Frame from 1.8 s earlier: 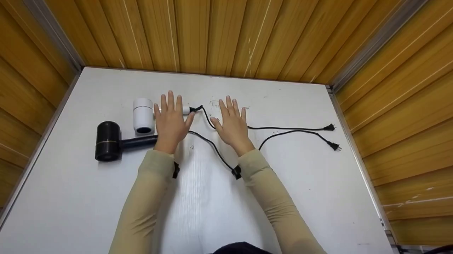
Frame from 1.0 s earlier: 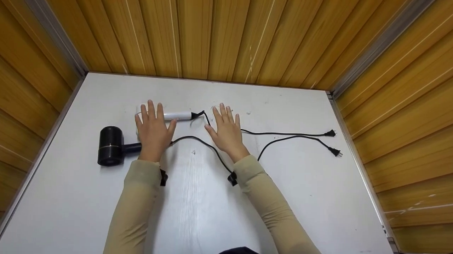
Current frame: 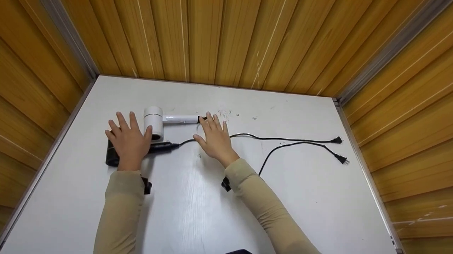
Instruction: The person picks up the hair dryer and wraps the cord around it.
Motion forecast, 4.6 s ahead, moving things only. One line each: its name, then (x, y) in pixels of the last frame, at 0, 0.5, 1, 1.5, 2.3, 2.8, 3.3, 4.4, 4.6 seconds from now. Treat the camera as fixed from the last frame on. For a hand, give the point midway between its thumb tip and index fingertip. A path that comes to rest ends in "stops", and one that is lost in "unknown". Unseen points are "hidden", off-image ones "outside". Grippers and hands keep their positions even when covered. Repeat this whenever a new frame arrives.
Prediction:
black hair dryer with cord: (130, 149) (130, 149) (130, 149) (130, 149) (129, 149) (129, 152) (127, 150) (158, 131) (172, 129)
left hand: (144, 121) (129, 130) (120, 138) (119, 141) (120, 143) (120, 146) (118, 144) (149, 131) (166, 129)

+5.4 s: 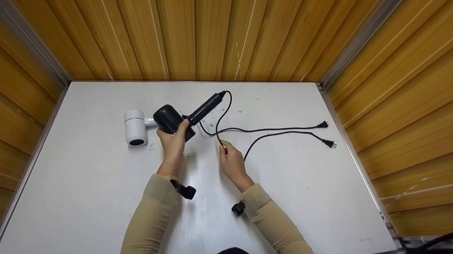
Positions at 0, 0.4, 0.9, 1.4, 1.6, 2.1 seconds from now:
black hair dryer with cord: (184, 123) (184, 126) (190, 134) (193, 140) (194, 139) (188, 127)
left hand: (178, 124) (179, 127) (185, 130) (190, 134) (190, 133) (182, 126)
right hand: (224, 146) (230, 148) (241, 135) (250, 126) (249, 127) (235, 138)

